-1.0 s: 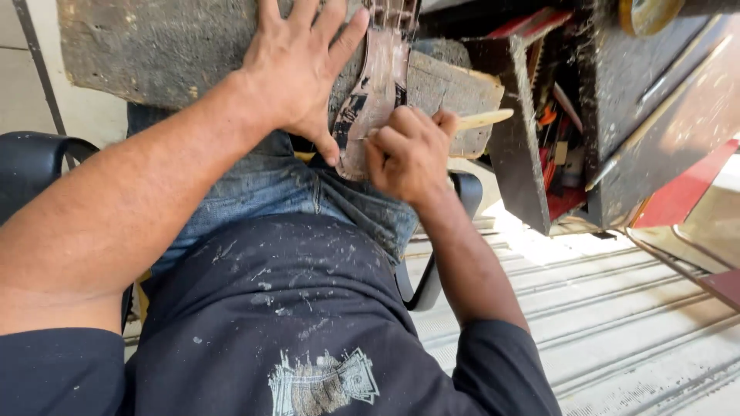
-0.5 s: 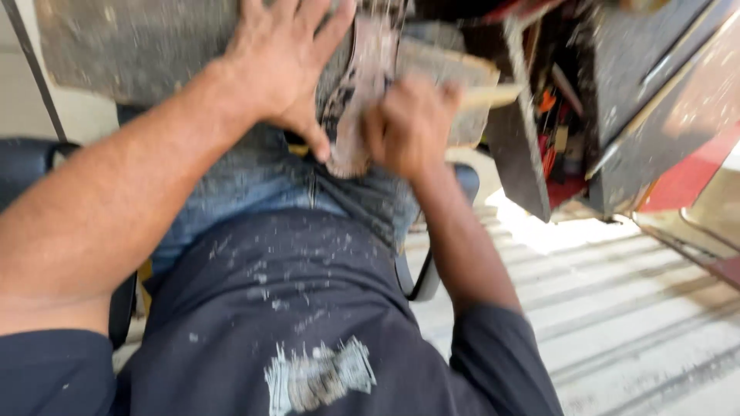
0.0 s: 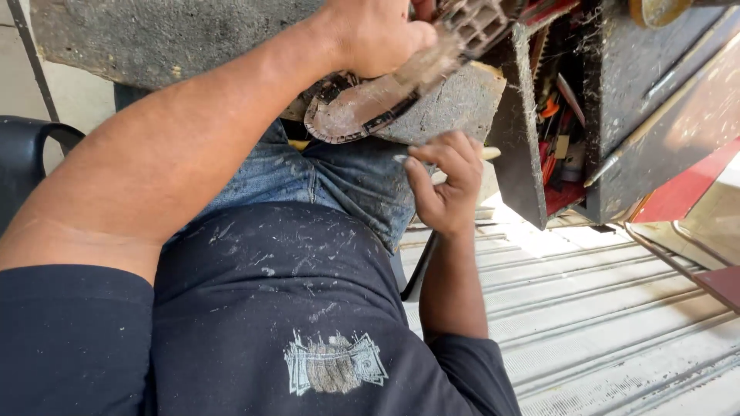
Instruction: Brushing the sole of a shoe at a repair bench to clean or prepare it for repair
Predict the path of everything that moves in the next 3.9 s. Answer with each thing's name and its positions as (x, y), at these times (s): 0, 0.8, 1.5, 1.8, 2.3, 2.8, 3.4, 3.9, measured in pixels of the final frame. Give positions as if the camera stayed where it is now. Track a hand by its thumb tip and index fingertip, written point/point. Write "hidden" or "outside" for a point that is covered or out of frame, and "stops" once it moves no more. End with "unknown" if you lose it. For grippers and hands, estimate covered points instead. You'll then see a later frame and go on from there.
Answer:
brown shoe sole with grid heel: (413, 76) (352, 81) (348, 70) (349, 73) (349, 75) (346, 67) stops
brush with cream handle: (451, 169) (440, 104) (407, 78) (391, 97) (373, 102) (363, 84) (373, 87) (366, 44)
left hand: (431, 30)/(418, 30) (299, 134)/(264, 36) (304, 133)/(258, 48) (296, 132)/(255, 38) (291, 105)/(250, 32) (284, 95)/(242, 20) (277, 94)/(250, 18) (303, 108)/(240, 8)
right hand: (406, 157)/(408, 157) (352, 58)/(360, 70) (320, 47)/(329, 71) (313, 58)/(317, 75) (283, 72)/(298, 88) (275, 71)/(289, 92) (275, 66)/(288, 89) (270, 81)/(289, 96)

